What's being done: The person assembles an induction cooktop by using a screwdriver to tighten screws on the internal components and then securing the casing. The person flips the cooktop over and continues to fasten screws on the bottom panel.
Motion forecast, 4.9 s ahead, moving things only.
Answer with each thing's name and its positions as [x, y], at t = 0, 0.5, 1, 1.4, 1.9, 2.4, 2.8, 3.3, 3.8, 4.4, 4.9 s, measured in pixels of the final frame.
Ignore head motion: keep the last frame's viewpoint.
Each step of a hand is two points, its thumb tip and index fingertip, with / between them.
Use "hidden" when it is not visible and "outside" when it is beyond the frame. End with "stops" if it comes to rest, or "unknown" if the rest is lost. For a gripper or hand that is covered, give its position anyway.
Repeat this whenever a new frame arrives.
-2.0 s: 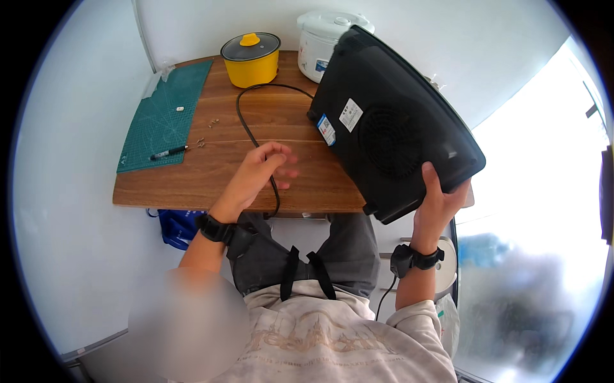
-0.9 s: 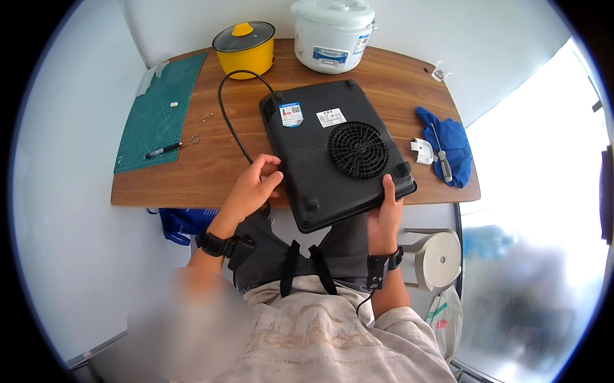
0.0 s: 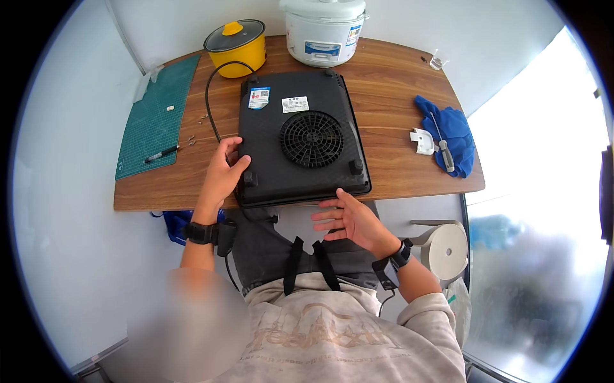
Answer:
left hand: [248, 157]/[242, 140] [248, 161]/[242, 144] [241, 190]/[238, 169] [240, 194]/[238, 172] [242, 196]/[241, 169] [221, 184]/[213, 171] [175, 111]/[177, 110] [169, 122]/[172, 122] [196, 140]/[195, 134] [185, 137]/[187, 136] [185, 144]/[188, 140]
right hand: [341, 187]/[320, 205] [343, 189]/[322, 206] [381, 188]/[374, 183] [372, 190]/[372, 181] [374, 192]/[375, 186] [377, 192]/[378, 187] [251, 248]/[240, 232] [273, 242]/[264, 240] [305, 232]/[298, 231] [322, 228]/[313, 226] [323, 225]/[316, 223]

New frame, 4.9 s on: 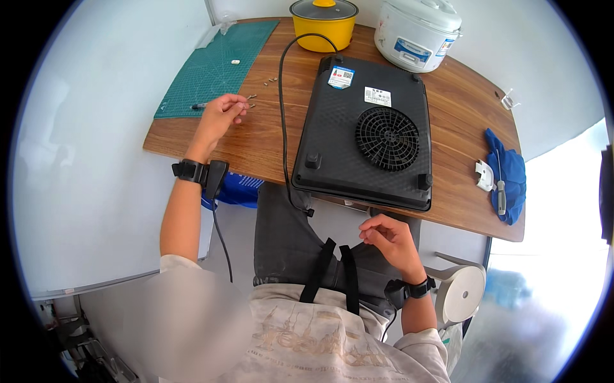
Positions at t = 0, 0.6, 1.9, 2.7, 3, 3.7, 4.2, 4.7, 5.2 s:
small silver screw: [247, 104] [301, 172] [301, 176] [300, 176] [298, 176] [299, 179] [299, 175] [302, 172] [305, 169]
left hand: [243, 104]/[247, 101] [295, 176]/[296, 172] [295, 183]/[296, 176] [294, 180]/[294, 175] [295, 180]/[291, 173] [294, 184]/[294, 177] [295, 182]/[295, 169] [304, 175]/[303, 164] [244, 98]/[244, 93]
right hand: [368, 234]/[361, 229] [376, 234]/[369, 230] [375, 235]/[368, 230] [376, 235]/[368, 231] [375, 235]/[369, 231] [378, 235]/[371, 230] [383, 233]/[377, 228] [428, 221]/[424, 217] [428, 224]/[423, 220]

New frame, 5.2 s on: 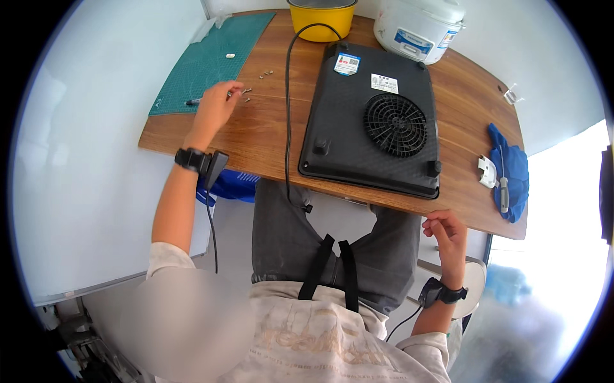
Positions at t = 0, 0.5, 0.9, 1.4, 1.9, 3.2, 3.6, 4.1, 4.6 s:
small silver screw: [248, 90] [251, 82] [374, 209] [399, 221] [400, 221] [436, 188] stops
left hand: [241, 91]/[242, 86] [252, 83]/[250, 82] [364, 210]/[366, 201] [391, 224]/[385, 208] [392, 223]/[383, 207] [376, 174]/[381, 163] [377, 174]/[382, 164] unknown
right hand: [433, 221]/[427, 218] [433, 229]/[428, 224] [400, 226]/[396, 219] [397, 227]/[399, 219] [400, 228]/[403, 218] [437, 195]/[439, 190] [438, 198]/[441, 189] [437, 202]/[437, 194] [438, 204]/[438, 196]

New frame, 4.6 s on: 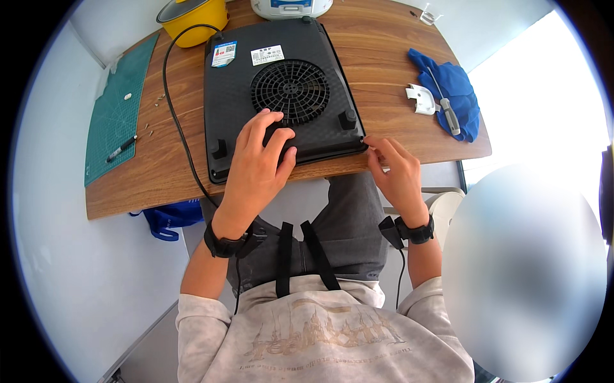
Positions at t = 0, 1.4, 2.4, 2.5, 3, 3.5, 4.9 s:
small silver screw: [148, 125] [150, 126] [163, 100] [167, 98] [324, 138] [348, 106] [204, 183]
left hand: [290, 149]/[289, 138] [147, 129]/[145, 122] [161, 104]/[160, 104] [169, 103]/[168, 102] [316, 156]/[302, 130] [288, 141]/[282, 135] [220, 189]/[217, 185]
right hand: [372, 152]/[368, 145] [375, 154]/[368, 144] [373, 155]/[368, 146] [371, 156]/[367, 148] [333, 148]/[327, 134] [347, 118]/[348, 113] [268, 177]/[268, 169]

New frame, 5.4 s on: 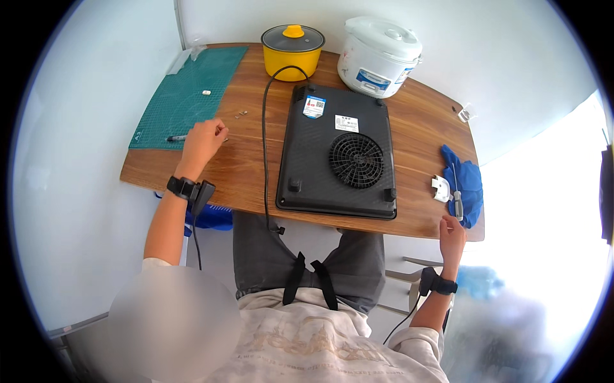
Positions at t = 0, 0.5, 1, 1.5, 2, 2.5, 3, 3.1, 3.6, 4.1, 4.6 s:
small silver screw: [227, 133] [223, 129] hidden hidden hidden hidden [268, 138] stops
gray-handled screwdriver: [457, 196] [457, 197] [461, 197] [449, 232] [437, 227] [439, 223] [434, 214] [433, 212] [431, 214] [432, 205] [436, 211]
left hand: [225, 130]/[221, 132] [220, 127]/[216, 128] [239, 151]/[242, 140] [361, 207]/[372, 190] [368, 200]/[377, 178] stops
right hand: [443, 219]/[444, 216] [452, 211]/[459, 205] [462, 210]/[468, 209] [467, 243]/[465, 232] [453, 242]/[451, 229] [453, 239]/[449, 226] [440, 225]/[437, 208] [439, 222]/[435, 203] [425, 228]/[438, 204] [414, 198]/[434, 189] [429, 207]/[442, 200]

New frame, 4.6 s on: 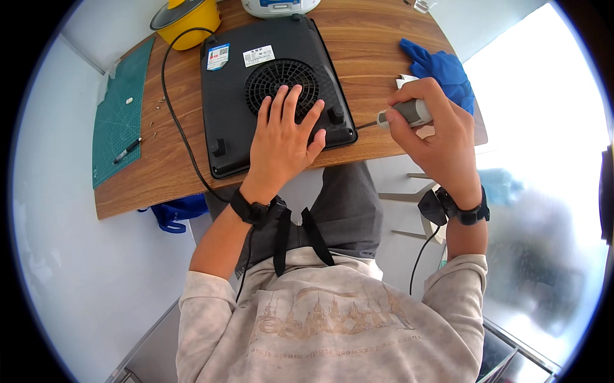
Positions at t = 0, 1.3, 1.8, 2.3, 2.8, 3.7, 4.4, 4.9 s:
gray-handled screwdriver: [387, 118] [379, 116] [370, 122] [368, 122] [378, 107] [363, 101] [382, 103] [383, 117]
right hand: [383, 114]/[399, 100] [379, 109]/[394, 97] [383, 126]/[379, 104] [383, 134]/[374, 101] [355, 107]/[390, 94] [373, 88]/[353, 63] [383, 83]/[400, 70] [368, 100]/[416, 98]

